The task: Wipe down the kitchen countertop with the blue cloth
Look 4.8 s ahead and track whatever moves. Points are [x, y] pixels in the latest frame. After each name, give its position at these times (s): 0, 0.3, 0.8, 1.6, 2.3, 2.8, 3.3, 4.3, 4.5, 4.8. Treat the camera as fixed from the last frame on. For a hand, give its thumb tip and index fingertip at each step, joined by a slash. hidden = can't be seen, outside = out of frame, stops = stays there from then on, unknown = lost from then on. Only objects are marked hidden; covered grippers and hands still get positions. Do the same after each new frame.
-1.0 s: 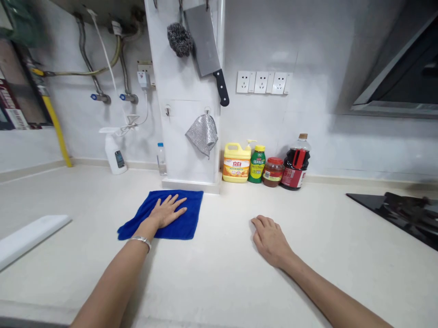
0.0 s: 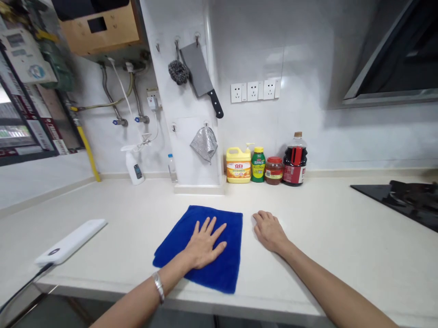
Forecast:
blue cloth: [205, 245] [215, 256] [213, 222] [179, 210] [161, 225] [171, 247] [203, 244] [263, 238] [262, 236] [244, 237]
left hand: [227, 243]/[226, 225] [242, 251]/[238, 230] [232, 217]/[228, 206] [194, 202]/[191, 196] [182, 212]/[174, 207] [195, 233]/[186, 223] unknown
right hand: [257, 225]/[253, 219] [257, 224]/[253, 217] [259, 225]/[253, 218] [261, 224]/[255, 216] [259, 223]/[255, 217] [258, 224]/[255, 218] [258, 225]/[256, 220] [282, 214]/[281, 212] [287, 210]/[286, 209] [288, 212]/[286, 210]

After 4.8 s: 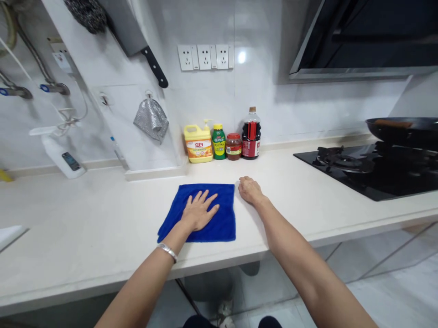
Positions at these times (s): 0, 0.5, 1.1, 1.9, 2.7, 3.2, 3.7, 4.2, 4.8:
blue cloth: [201, 213] [148, 218] [192, 237] hidden [209, 175] [208, 178] [218, 201] [228, 223] [218, 231]
left hand: [219, 205]/[217, 195] [170, 206]/[165, 197] [220, 228]/[211, 210] unknown
right hand: [241, 184]/[240, 183] [240, 188]/[238, 186] [239, 190]/[237, 188] [255, 178]/[248, 177] [254, 179]/[250, 177] [254, 179]/[249, 176] [254, 178]/[249, 176] [256, 180]/[250, 177] [258, 180]/[251, 178]

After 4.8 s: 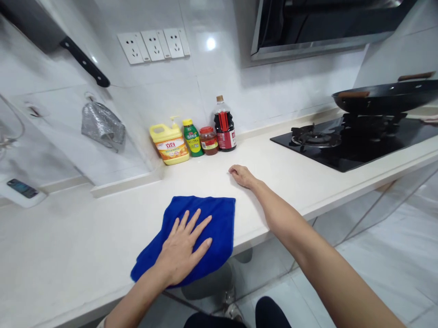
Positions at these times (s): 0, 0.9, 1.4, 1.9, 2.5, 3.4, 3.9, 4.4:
blue cloth: [192, 237] [195, 224] [212, 204] [212, 191] [213, 193] [256, 207] [300, 183] [303, 181]
left hand: [210, 241]/[211, 218] [217, 208]/[207, 197] [233, 192]/[222, 181] [228, 186]/[221, 176] [174, 187]/[180, 183] unknown
right hand: [235, 173]/[228, 173] [230, 176]/[225, 172] [221, 174]/[215, 172] [224, 175]/[219, 173] [207, 190]/[205, 178] [263, 216]/[254, 194] [305, 177]/[296, 170] [297, 173]/[300, 165]

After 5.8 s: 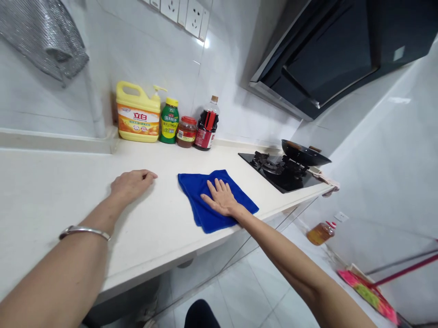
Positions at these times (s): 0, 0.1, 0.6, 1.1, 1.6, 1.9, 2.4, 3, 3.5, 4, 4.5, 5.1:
blue cloth: [215, 199] [214, 205] [218, 214] [263, 200] [262, 205] [240, 218] [158, 249] [73, 276] [208, 231] [182, 240] [48, 290] [119, 263]
left hand: [150, 176]/[155, 178] [151, 176]/[154, 178] [150, 177]/[149, 177] [149, 176]/[148, 179] [133, 177]/[133, 181] [68, 183]/[73, 187] [43, 193]/[57, 190] [35, 192]/[49, 191] [30, 194]/[48, 193] [40, 191]/[53, 192] [42, 195]/[56, 193] [25, 195]/[46, 196]
right hand: [200, 196]/[208, 181] [199, 201]/[207, 185] [225, 224]/[219, 203] [266, 201]/[260, 191] [262, 206]/[261, 195] [234, 219]/[235, 203] [124, 267]/[144, 226] [3, 319]/[52, 238] [205, 246]/[205, 212] [170, 279]/[156, 235] outside [97, 315]/[90, 252]

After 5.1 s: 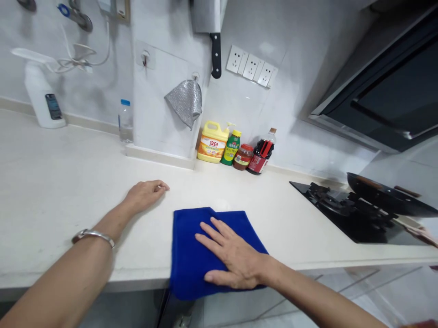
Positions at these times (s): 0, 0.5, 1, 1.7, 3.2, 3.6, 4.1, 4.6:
blue cloth: [214, 251] [210, 221] [212, 190] [211, 190] [208, 224] [153, 217] [80, 197] [55, 188]
left hand: [164, 188]/[167, 190] [165, 188]/[168, 190] [163, 189]/[168, 191] [164, 187]/[169, 188] [228, 224]/[225, 210] [176, 212]/[179, 199] [112, 189]/[116, 178] [96, 178]/[91, 168]
right hand: [204, 285]/[196, 236] [194, 216]/[194, 197] [197, 180]/[203, 173] [197, 181]/[202, 174] [252, 194]/[246, 196] [250, 198]/[246, 197] stops

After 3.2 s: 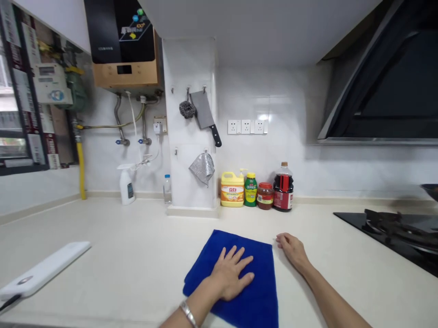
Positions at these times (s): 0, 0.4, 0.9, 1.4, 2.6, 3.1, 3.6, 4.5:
blue cloth: [236, 275] [189, 268] [143, 254] [131, 247] [250, 279] [260, 258] [268, 243] hidden
left hand: [254, 274]/[253, 257] [205, 263]/[209, 249] [161, 244]/[164, 234] [152, 236]/[150, 228] [272, 273]/[262, 252] unknown
right hand: [280, 235]/[276, 238] [281, 241]/[277, 239] [281, 242]/[278, 239] [279, 241]/[275, 237] [278, 231]/[273, 228] unknown

